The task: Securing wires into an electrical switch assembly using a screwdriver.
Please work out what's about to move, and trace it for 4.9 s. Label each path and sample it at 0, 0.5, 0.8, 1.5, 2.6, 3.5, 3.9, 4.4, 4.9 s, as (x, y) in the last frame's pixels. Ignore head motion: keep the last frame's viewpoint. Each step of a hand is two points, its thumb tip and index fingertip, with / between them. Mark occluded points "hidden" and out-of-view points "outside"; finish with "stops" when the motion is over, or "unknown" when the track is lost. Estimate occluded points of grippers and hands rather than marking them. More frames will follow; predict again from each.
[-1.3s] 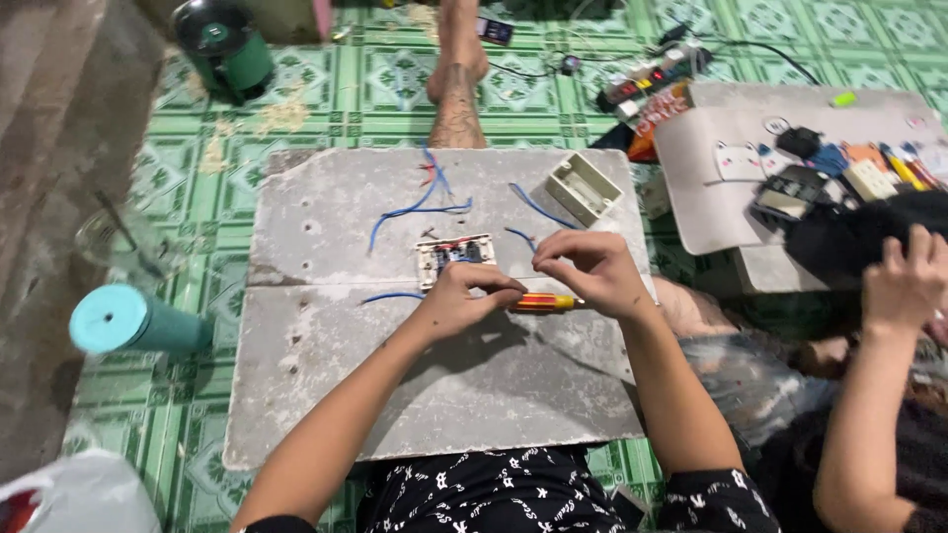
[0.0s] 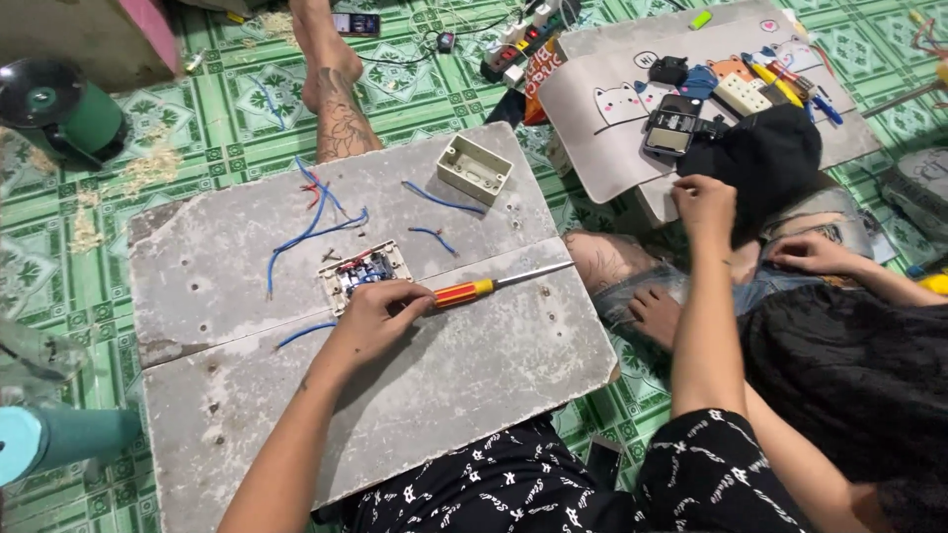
red and yellow screwdriver: (489, 286) (489, 286) (489, 286) (481, 288) (431, 206) (440, 210) (452, 249) (446, 251) (418, 258)
left hand: (429, 299)/(436, 299) (421, 293)/(429, 290) (386, 269)/(393, 266) (381, 294)/(369, 249) (373, 291)/(369, 277) (357, 270)/(355, 265) (352, 292)/(348, 289) (341, 294)/(341, 293) (355, 286)/(356, 283)
right hand: (676, 192)/(676, 185) (721, 171)/(717, 161) (549, 263)/(544, 249) (465, 309)/(454, 287) (418, 230)/(404, 188) (444, 224)/(436, 185) (457, 273)/(448, 235) (450, 283)/(438, 229) (412, 282)/(397, 235)

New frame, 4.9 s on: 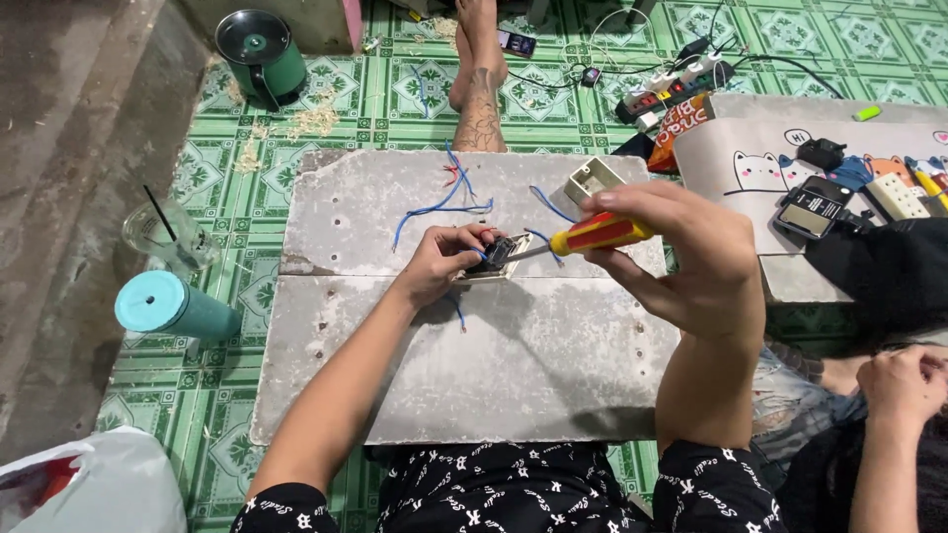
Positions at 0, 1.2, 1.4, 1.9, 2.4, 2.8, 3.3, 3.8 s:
red and yellow screwdriver: (581, 238) (585, 228) (587, 227) (575, 225) (576, 209) (579, 196) (618, 228) (598, 316)
left hand: (484, 257)/(484, 255) (480, 253)/(478, 248) (480, 255)/(479, 250) (477, 249)/(478, 244) (478, 243)/(477, 241) (478, 232)/(477, 230) (501, 255)/(498, 249) (496, 270)/(498, 251)
right hand: (585, 251)/(603, 202) (600, 235)/(627, 167) (605, 237)/(630, 167) (599, 232)/(620, 177) (618, 201)/(616, 165) (599, 193)/(616, 130) (647, 231)/(647, 187) (630, 337)/(635, 312)

